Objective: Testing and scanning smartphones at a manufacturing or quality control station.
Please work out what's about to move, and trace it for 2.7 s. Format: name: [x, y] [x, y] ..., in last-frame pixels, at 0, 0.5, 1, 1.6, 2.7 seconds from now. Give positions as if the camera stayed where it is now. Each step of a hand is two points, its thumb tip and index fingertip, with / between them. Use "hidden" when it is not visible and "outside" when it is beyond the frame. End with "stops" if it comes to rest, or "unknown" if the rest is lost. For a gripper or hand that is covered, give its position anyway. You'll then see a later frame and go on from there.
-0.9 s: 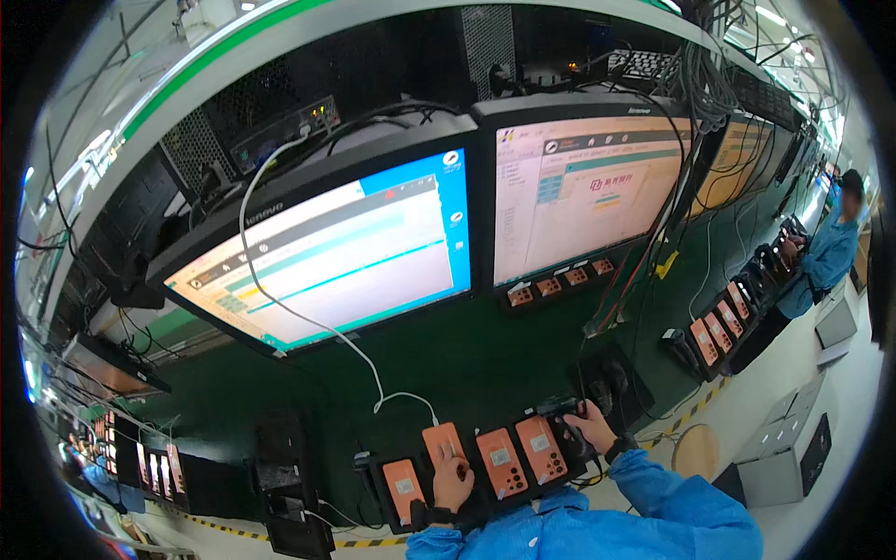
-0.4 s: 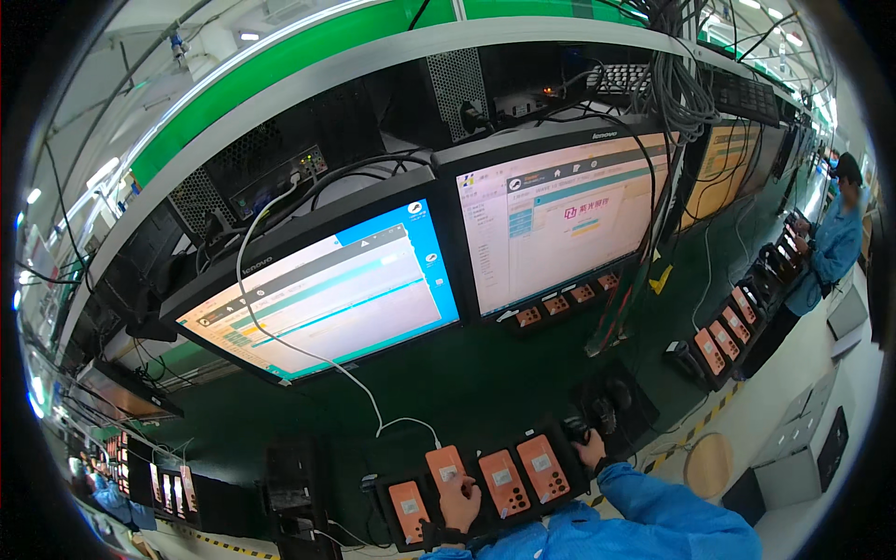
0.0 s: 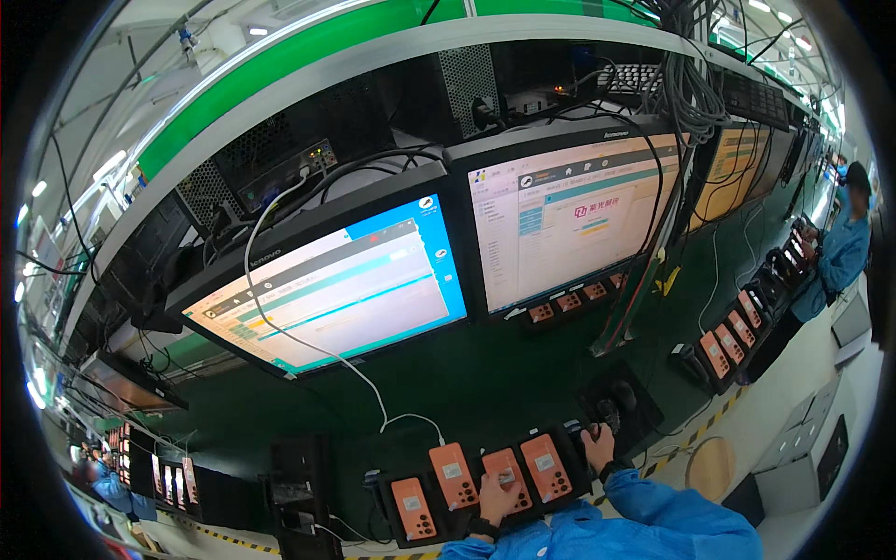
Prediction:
left hand: [516, 482]/[502, 473] [507, 472]/[499, 464] [516, 480]/[511, 471] [516, 484]/[513, 474] [491, 500]/[491, 491]
right hand: [583, 433]/[594, 431] [565, 427]/[558, 434] [509, 467]/[511, 465] [512, 473]/[516, 468] [565, 502]/[565, 496]

